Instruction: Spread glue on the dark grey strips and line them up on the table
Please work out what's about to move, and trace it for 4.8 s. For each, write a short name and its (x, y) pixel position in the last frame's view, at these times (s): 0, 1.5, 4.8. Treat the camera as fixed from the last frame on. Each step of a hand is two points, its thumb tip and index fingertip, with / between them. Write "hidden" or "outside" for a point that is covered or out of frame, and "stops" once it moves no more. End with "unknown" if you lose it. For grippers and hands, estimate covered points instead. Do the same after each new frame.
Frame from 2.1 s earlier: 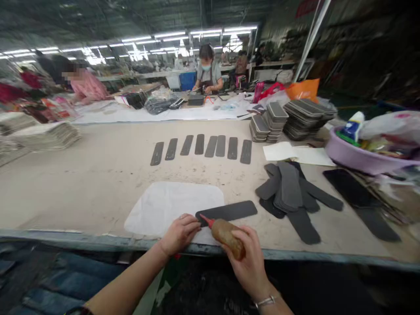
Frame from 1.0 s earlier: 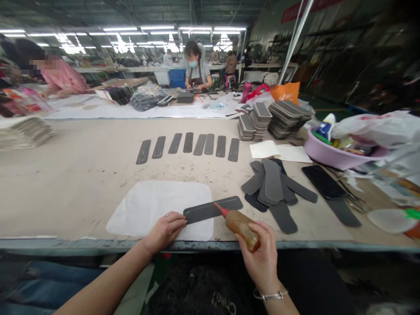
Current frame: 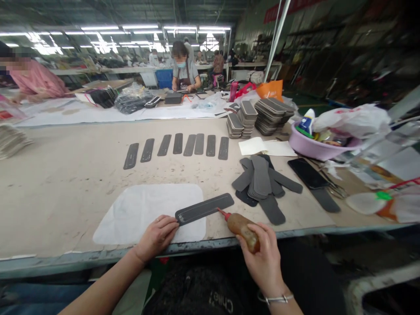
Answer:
glue bottle with red nozzle: (241, 229) (256, 223) hidden
dark grey strip: (205, 208) (202, 209) (114, 159)
right hand: (243, 236)/(250, 227) (256, 230)/(263, 221) unknown

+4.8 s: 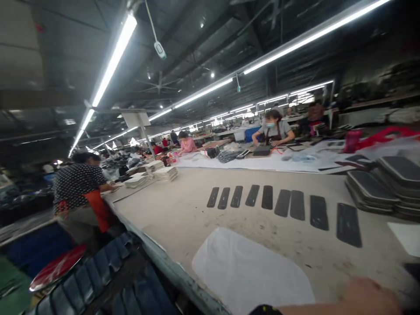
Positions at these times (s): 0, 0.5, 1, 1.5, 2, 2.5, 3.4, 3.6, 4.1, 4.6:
dark grey strip: hidden hidden outside outside (314, 311) outside (319, 313) (318, 313) outside outside

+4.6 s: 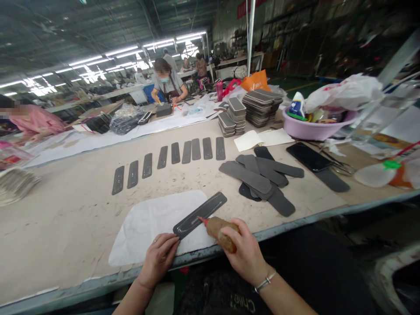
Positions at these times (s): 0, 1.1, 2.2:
glue bottle with red nozzle: (220, 232) (239, 226) (234, 220)
right hand: (228, 240)/(223, 231) (243, 232)/(246, 221) (235, 225)/(242, 214)

